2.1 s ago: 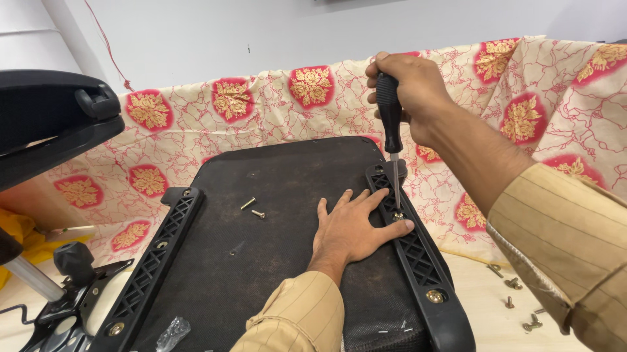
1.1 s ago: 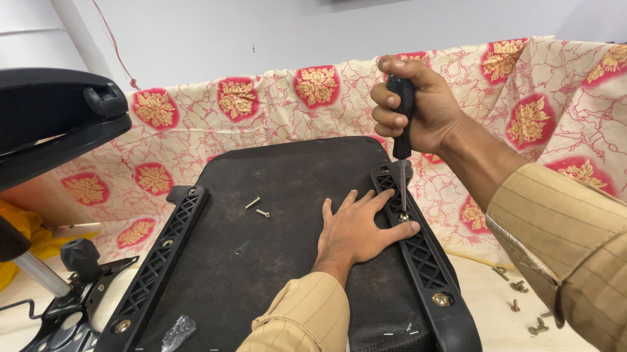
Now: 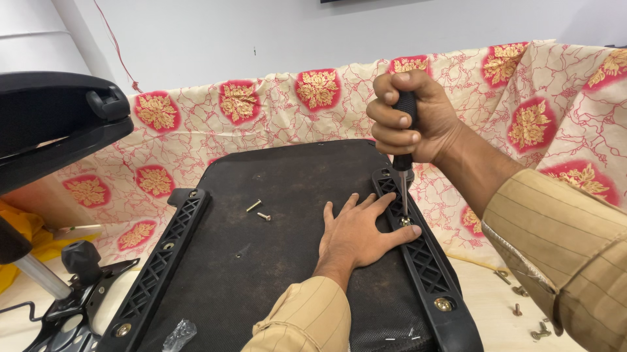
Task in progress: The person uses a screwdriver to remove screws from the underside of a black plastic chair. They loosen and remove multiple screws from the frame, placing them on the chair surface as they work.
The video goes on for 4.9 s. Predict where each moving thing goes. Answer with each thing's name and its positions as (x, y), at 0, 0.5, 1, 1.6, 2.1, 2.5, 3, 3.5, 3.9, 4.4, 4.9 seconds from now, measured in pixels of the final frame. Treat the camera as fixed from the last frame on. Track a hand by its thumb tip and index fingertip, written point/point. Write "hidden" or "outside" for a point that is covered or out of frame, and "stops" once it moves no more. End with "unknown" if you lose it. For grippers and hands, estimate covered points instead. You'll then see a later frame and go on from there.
left hand: (421, 235)/(393, 198) (419, 234)/(390, 195) (421, 235)/(392, 197) (419, 235)/(392, 196) (421, 235)/(392, 196) (421, 234)/(392, 196) (420, 234)/(391, 196) (421, 235)/(392, 195) (420, 235)/(391, 195) (420, 235)/(391, 196) (425, 249)/(391, 195)
right hand: (395, 74)/(396, 101) (395, 61)/(396, 71) (382, 64)/(380, 84) (425, 58)/(406, 73) (394, 59)/(392, 86) (387, 69)/(382, 93) (398, 58)/(387, 75) (388, 63)/(385, 81) (431, 56)/(414, 74) (413, 60)/(407, 83) (399, 66)/(389, 73)

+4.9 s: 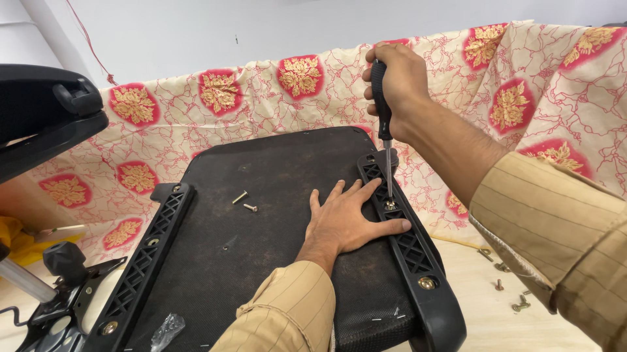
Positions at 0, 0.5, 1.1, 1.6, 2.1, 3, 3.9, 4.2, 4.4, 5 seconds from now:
black-handled screwdriver: (385, 132) (391, 136) (385, 134) (389, 133) (410, 124) (462, 239) (389, 225) (391, 224) (394, 221) (410, 227)
brass screw: (390, 204) (389, 207) (389, 206) (390, 206) (393, 207) (352, 187) (308, 197) (308, 196) (309, 183) (327, 180)
brass screw: (239, 198) (239, 198) (239, 198) (239, 198) (239, 198) (239, 198) hidden hidden hidden (326, 201)
brass screw: (250, 207) (250, 207) (250, 207) (250, 207) (250, 207) (250, 207) (252, 201) (253, 199) (255, 190) (324, 185)
left hand: (409, 234)/(377, 182) (411, 236)/(377, 183) (406, 229)/(387, 194) (394, 221)/(387, 201) (390, 211)/(391, 204) (346, 177)/(338, 184) (253, 198)/(242, 197) (250, 204)/(246, 205) (257, 194)/(256, 201) (316, 181)/(325, 180)
right hand: (379, 50)/(370, 58) (384, 43)/(385, 71) (388, 35)/(370, 70) (396, 38)/(375, 78) (401, 13)/(381, 68) (378, 199)/(372, 199) (316, 202)/(322, 203) (315, 202)/(322, 205) (316, 189)/(322, 193) (334, 183)/(338, 184)

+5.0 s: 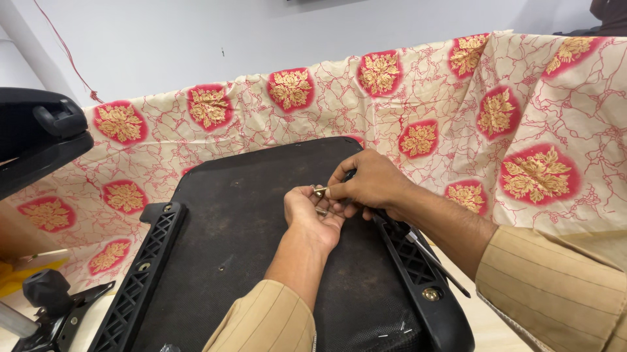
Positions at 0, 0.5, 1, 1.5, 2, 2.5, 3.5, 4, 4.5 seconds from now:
black-handled screwdriver: (407, 233) (429, 235) (437, 230) (445, 226) (539, 256) (531, 246) (507, 210) (453, 198) (434, 224)
brass screw: (321, 190) (344, 197) (347, 202) (358, 193) hidden hidden hidden hidden hidden
brass screw: (321, 210) (336, 206) (348, 206) hidden hidden hidden hidden hidden hidden
brass screw: (318, 195) (337, 210) (348, 208) hidden hidden hidden hidden hidden hidden
left hand: (310, 190)/(319, 189) (309, 191)/(332, 177) (297, 182)/(346, 178) (314, 168)/(355, 171) (372, 187)/(369, 181) (385, 199)/(378, 188) (413, 247)/(380, 204) (409, 258)/(364, 216) (404, 253)/(362, 214)
right hand: (329, 192)/(333, 193) (348, 200)/(349, 188) (351, 218)/(337, 198) (367, 199)/(361, 188) (476, 225)/(477, 221) (505, 264)/(498, 257) (449, 121)/(449, 133) (435, 47)/(430, 83) (404, 100)/(404, 130)

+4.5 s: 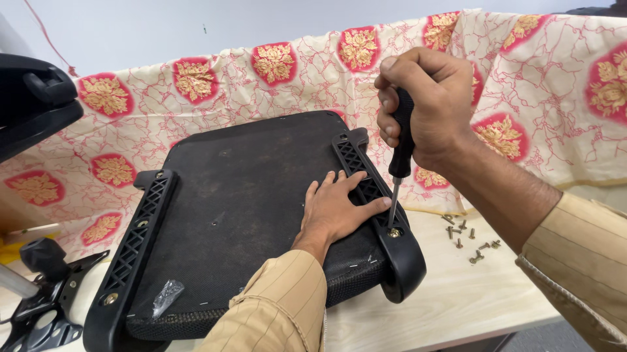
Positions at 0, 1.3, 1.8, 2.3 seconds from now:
black-handled screwdriver: (401, 162) (397, 180) stops
left hand: (389, 205)/(362, 174) (388, 221)/(372, 180) (390, 233)/(373, 182) (392, 239)/(370, 182)
right hand: (387, 63)/(386, 87) (398, 84)/(390, 105) (405, 80)/(393, 97) (398, 81)/(388, 101)

